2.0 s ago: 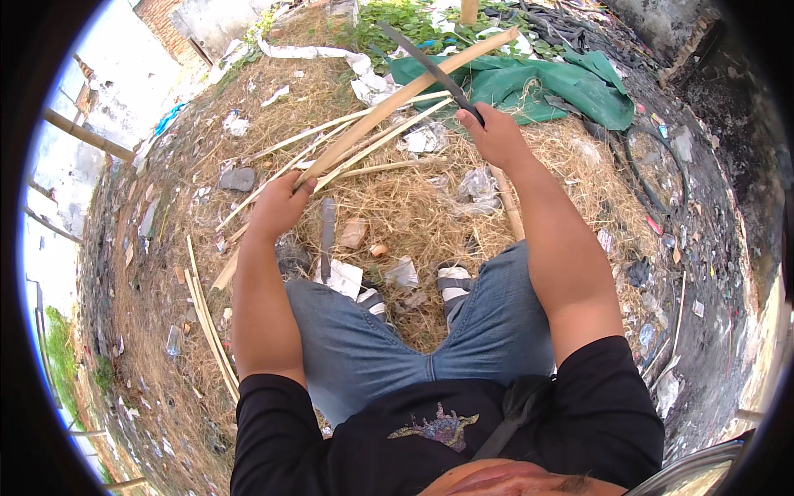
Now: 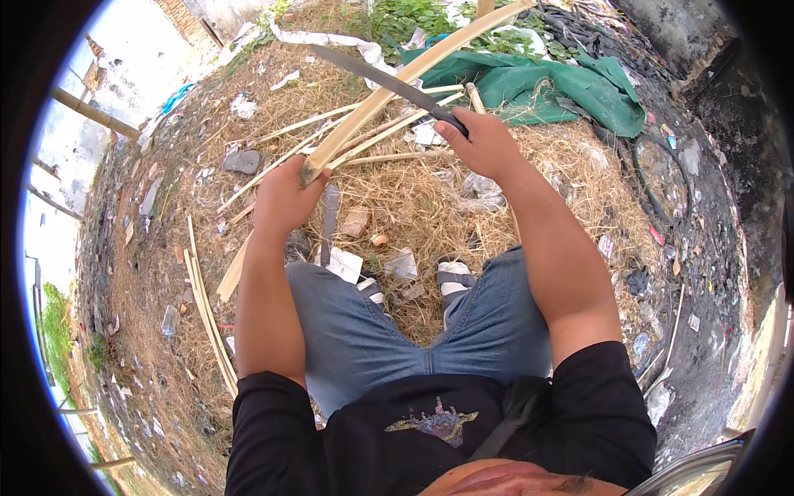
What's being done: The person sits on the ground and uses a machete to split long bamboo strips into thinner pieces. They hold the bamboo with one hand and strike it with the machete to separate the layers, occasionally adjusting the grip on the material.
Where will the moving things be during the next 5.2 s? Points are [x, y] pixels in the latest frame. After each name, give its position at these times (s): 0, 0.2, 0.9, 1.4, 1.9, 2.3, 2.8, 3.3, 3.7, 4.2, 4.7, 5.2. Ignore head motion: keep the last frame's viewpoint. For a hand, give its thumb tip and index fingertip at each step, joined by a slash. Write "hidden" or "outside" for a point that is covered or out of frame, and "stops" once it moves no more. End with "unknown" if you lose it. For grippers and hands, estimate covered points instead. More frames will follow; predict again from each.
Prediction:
black-handled machete: [395, 86] [457, 64] [365, 119] [346, 144] [418, 73] [362, 134] [350, 146] [335, 159] [328, 159] [348, 121] [355, 116] [353, 126]
long wide bamboo strip: [360, 114] [342, 125] [346, 131] [348, 133] [327, 130] [346, 144] [347, 134] [338, 132] [334, 128] [343, 133] [348, 138] [352, 134]
left hand: [329, 172]/[304, 178] [315, 181]/[295, 186] [318, 188]/[297, 191] [323, 184]/[300, 187] [314, 180]/[294, 183] [323, 189]/[300, 191] [322, 183]/[300, 186] [319, 177]/[300, 177] [321, 175]/[302, 174] [331, 173]/[310, 177] stops
right hand: [439, 126]/[453, 131] [454, 102]/[464, 115] [419, 141]/[438, 140] [405, 150]/[427, 149] [441, 115]/[455, 122] [416, 146]/[437, 146] [406, 155]/[429, 153] [394, 166]/[417, 153] [379, 178]/[400, 165] [392, 154]/[411, 151] stops

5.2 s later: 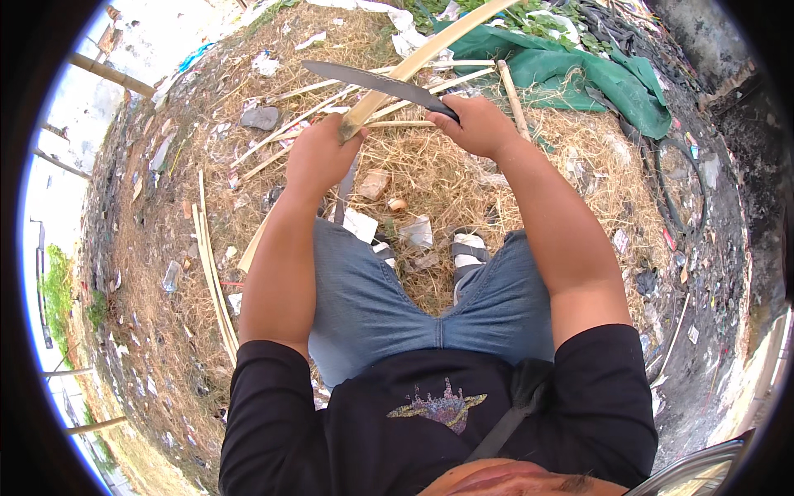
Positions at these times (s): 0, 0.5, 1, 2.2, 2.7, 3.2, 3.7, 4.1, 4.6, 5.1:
black-handled machete: [385, 84] [368, 102] [367, 98] [399, 78] [422, 66] [462, 48] [535, 42] [439, 48] [431, 61] [425, 55]
left hand: [363, 132]/[339, 133] [361, 126]/[339, 125] [358, 132]/[335, 133] [356, 137]/[332, 139] [347, 128]/[325, 130] [352, 146]/[330, 142] [349, 142]/[326, 142] [353, 140]/[332, 137] [353, 132]/[330, 131] [348, 131]/[325, 132]
right hand: [424, 119]/[444, 119] [417, 123]/[437, 122] [416, 125]/[435, 123] [451, 100]/[465, 103] [455, 100]/[469, 100] [477, 84]/[489, 96] [524, 71]/[523, 89] [483, 79]/[493, 91] [473, 89]/[485, 95] [458, 90]/[475, 97]

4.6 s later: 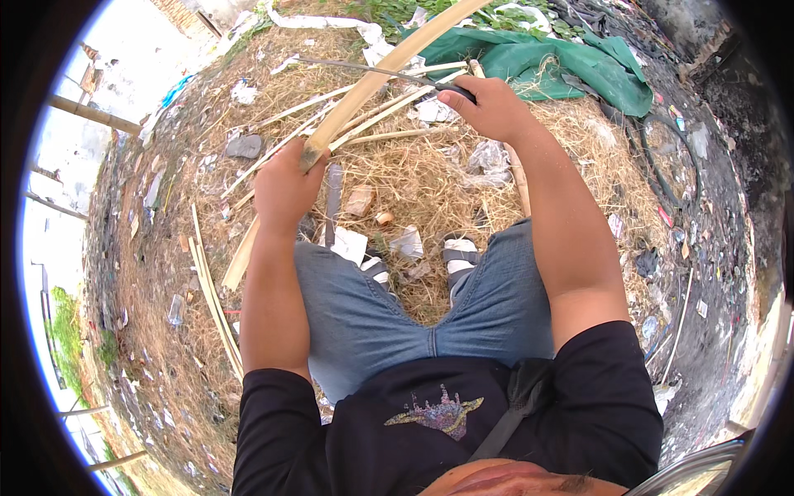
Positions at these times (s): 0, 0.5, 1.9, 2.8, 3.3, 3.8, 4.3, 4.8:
black-handled machete: [391, 73] [384, 68] [372, 88] [371, 95] [427, 40] [442, 59] [462, 55] [519, 47]
long wide bamboo strip: [352, 99] [348, 98] [350, 109] [347, 116] [342, 102] [361, 111] [368, 114] [375, 113]
right hand: [434, 95]/[450, 99] [421, 99]/[441, 102] [420, 107]/[440, 109] [417, 113]/[444, 115] [439, 95]/[459, 99] [458, 88]/[478, 98] [476, 85]/[488, 95] [508, 76]/[516, 94]

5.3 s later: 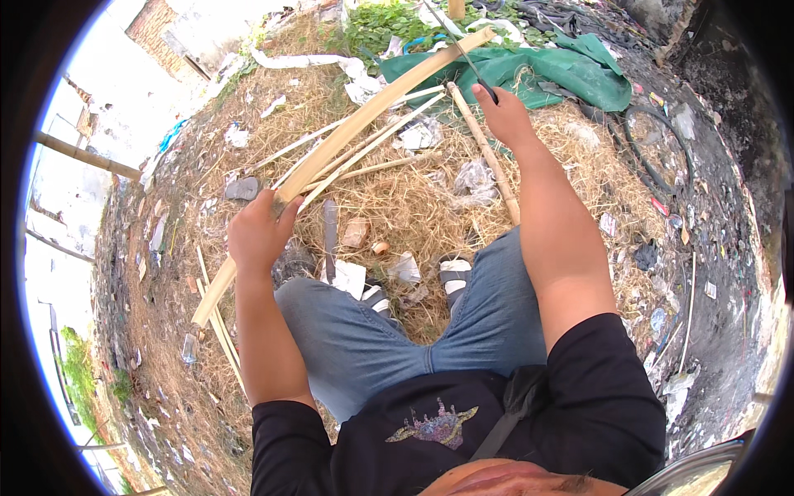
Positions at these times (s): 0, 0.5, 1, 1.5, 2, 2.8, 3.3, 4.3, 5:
black-handled machete: [462, 50] [448, 56] [510, 52] [511, 37] [408, 49] [387, 82] [348, 119] [345, 109] [407, 75]
long wide bamboo strip: [333, 144] [293, 169] [270, 188] [291, 205] [288, 188] [294, 204] [293, 200] [354, 183] [369, 137]
left hand: [298, 202]/[273, 206] [242, 258]/[221, 264] [234, 301]/[218, 306] [248, 303]/[233, 306] [258, 291]/[242, 304] [263, 282]/[245, 297] [267, 276]/[250, 290] [327, 216]/[295, 218] [339, 157]/[309, 123]
right hand: [464, 90]/[476, 107] [461, 95]/[471, 108] [503, 84]/[496, 110] [509, 71]/[505, 98] [436, 97]/[445, 109] [412, 115]/[424, 122] [386, 148]/[403, 147] [384, 157]/[414, 149] [419, 133]/[438, 130]

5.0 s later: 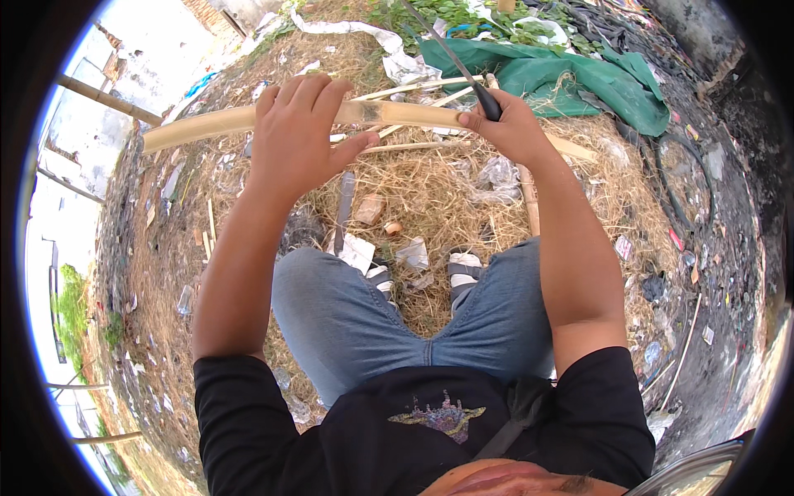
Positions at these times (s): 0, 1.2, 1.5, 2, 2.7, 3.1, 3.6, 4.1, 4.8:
black-handled machete: [453, 57] [447, 70] [413, 95] [351, 132] [355, 143] [370, 145] [351, 142] [363, 148] [344, 158]
long wide bamboo strip: [403, 114] [324, 131] [302, 145] [289, 137] [298, 144] [301, 147] [302, 145] [311, 157] [302, 160]
left hand: [369, 130]/[343, 90] [129, 145]/[155, 113] [146, 141]/[180, 117] [162, 130]/[169, 122] [158, 138]/[180, 121] [146, 147]/[177, 126] [165, 115]/[183, 120] [169, 131]/[179, 149] [168, 149]/[182, 154]
right hand: [457, 119]/[476, 120] [459, 122]/[470, 128] [432, 139]/[444, 146] [372, 154]/[378, 184] [379, 177]/[390, 200] [394, 167]/[411, 190] [387, 171]/[406, 196] [375, 180]/[384, 203] [355, 198]/[362, 213]

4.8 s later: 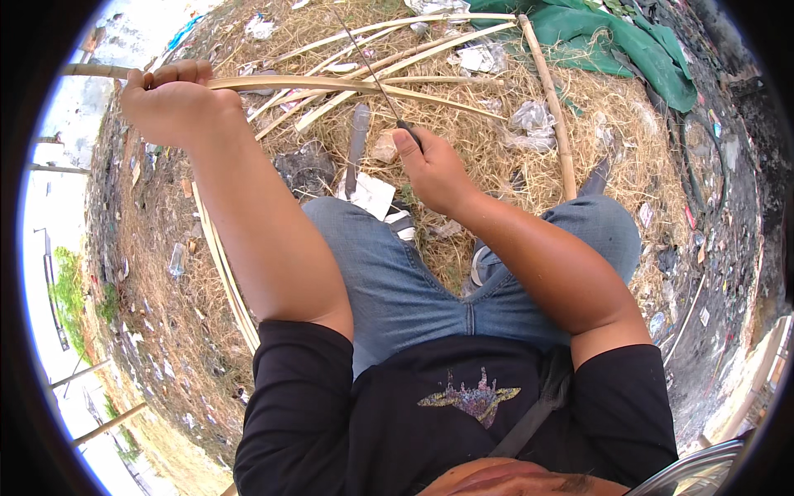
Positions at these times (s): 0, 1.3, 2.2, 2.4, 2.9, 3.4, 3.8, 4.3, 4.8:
black-handled machete: [378, 84] [386, 81] [410, 86] [408, 91] [407, 97] [442, 62] [407, 63] [361, 94] [387, 93]
long wide bamboo strip: [329, 83] [331, 86] [338, 87] [343, 79] [339, 86] [310, 89] [307, 92] [300, 94] [308, 93]
left hand: [135, 87]/[155, 89] [136, 88]/[154, 87] [138, 86]/[152, 92] [136, 82]/[153, 86] [138, 86]/[153, 92] [64, 148]/[76, 153] [87, 126]/[96, 108] [95, 119]/[108, 115] [97, 118]/[110, 117]
right hand: [394, 134]/[398, 152] [411, 116]/[423, 147] [425, 120]/[427, 154] [424, 122]/[427, 152] [418, 124]/[423, 146] [444, 97]/[453, 106] [435, 100]/[439, 113] [397, 135]/[414, 147] [403, 132]/[415, 146]

